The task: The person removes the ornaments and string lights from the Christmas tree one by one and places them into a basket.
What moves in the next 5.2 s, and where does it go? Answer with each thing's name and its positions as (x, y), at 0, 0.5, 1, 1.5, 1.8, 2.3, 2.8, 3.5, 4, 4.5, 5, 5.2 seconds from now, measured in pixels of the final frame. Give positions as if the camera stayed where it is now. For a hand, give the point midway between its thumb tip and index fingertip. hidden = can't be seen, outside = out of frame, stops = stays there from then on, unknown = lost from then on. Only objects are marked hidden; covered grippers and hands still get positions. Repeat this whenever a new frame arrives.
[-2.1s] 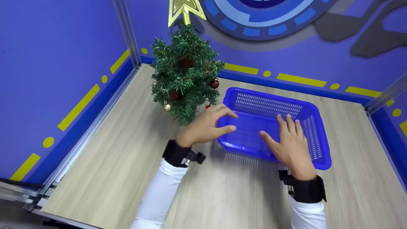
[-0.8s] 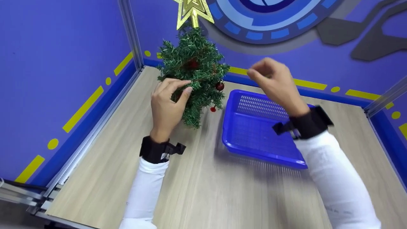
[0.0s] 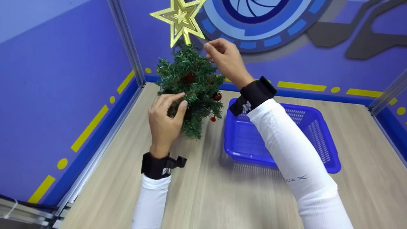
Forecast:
gold star tree topper: (181, 17) (180, 17) (179, 10) outside outside (249, 26) (256, 45) (255, 73) (259, 92) (259, 118) (253, 130) (250, 134)
left hand: (188, 101) (187, 100) (187, 103) (188, 103) (188, 102) (185, 102) (184, 103) (181, 103) (172, 101) stops
right hand: (208, 49) (202, 42) (202, 35) (220, 20) (248, 27) (266, 56) (272, 71) (272, 92) (281, 104) (280, 120) (272, 130) (269, 132)

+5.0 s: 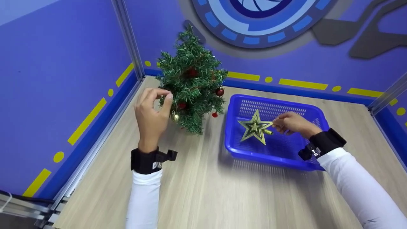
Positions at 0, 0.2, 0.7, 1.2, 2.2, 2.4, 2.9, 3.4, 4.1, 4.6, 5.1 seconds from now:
gold star tree topper: (256, 127) (253, 131) (252, 135) (250, 139) (252, 115) stops
left hand: (173, 97) (173, 97) (175, 98) (177, 99) (153, 112) (167, 127) (186, 122) (189, 127) unknown
right hand: (275, 127) (272, 129) (271, 137) (266, 141) (263, 118) (260, 116) (252, 115) (241, 116) (235, 108) (222, 96) (223, 95)

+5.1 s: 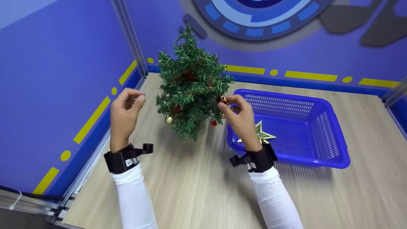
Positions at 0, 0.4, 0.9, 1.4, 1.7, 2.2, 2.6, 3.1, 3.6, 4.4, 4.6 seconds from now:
small green Christmas tree: (192, 86) (192, 86) (192, 86) (195, 85) (195, 85) (199, 83) (201, 82) (205, 81) (198, 82) (195, 83) (192, 83)
shiny red ball ornament: (221, 101) (232, 97) (237, 94) (248, 88) (251, 95) (270, 106) (273, 109) (273, 111) hidden hidden hidden
left hand: (151, 100) (185, 101) (185, 102) (184, 98) (183, 97) (181, 97) (179, 97) (204, 109) (213, 116) (204, 118) (198, 119)
right hand: (224, 104) (234, 100) (240, 98) (249, 93) (252, 97) (266, 111) (271, 114) (272, 119) (267, 118) (263, 113) (263, 113)

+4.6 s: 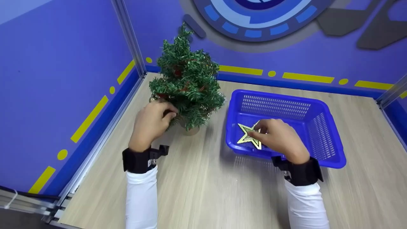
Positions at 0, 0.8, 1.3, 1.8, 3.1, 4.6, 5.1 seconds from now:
shiny red ball ornament: hidden hidden hidden hidden (213, 107) (236, 103) (237, 100)
left hand: (180, 115) (210, 114) (217, 114) (214, 117) (196, 125) (185, 124) (182, 122)
right hand: (251, 136) (249, 136) (248, 137) (246, 137) (236, 129) (235, 105) (236, 103)

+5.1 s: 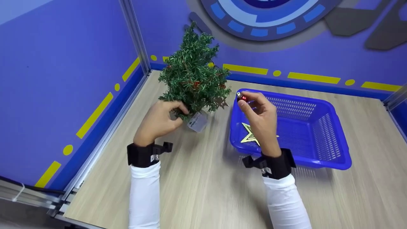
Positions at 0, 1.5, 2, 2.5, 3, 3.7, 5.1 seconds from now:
shiny red ball ornament: (242, 99) (271, 134) (267, 137) hidden hidden hidden hidden
left hand: (186, 120) (171, 110) (196, 116) (205, 116) (203, 115) (188, 113) (187, 110)
right hand: (242, 101) (268, 137) (264, 145) (262, 146) (255, 139) (249, 138) (247, 139)

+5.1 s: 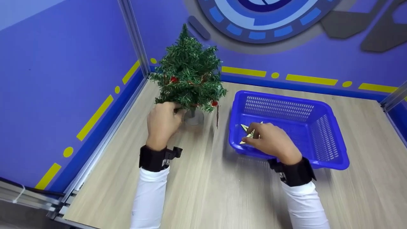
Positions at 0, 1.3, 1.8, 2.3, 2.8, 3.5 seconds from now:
pink glitter star ornament: (218, 116) (218, 116) (215, 122) (214, 130) (216, 127) hidden
left hand: (186, 111) (182, 111) (183, 113) (175, 109) (169, 109) unknown
right hand: (246, 140) (232, 128) (217, 121) (218, 125) (221, 120) unknown

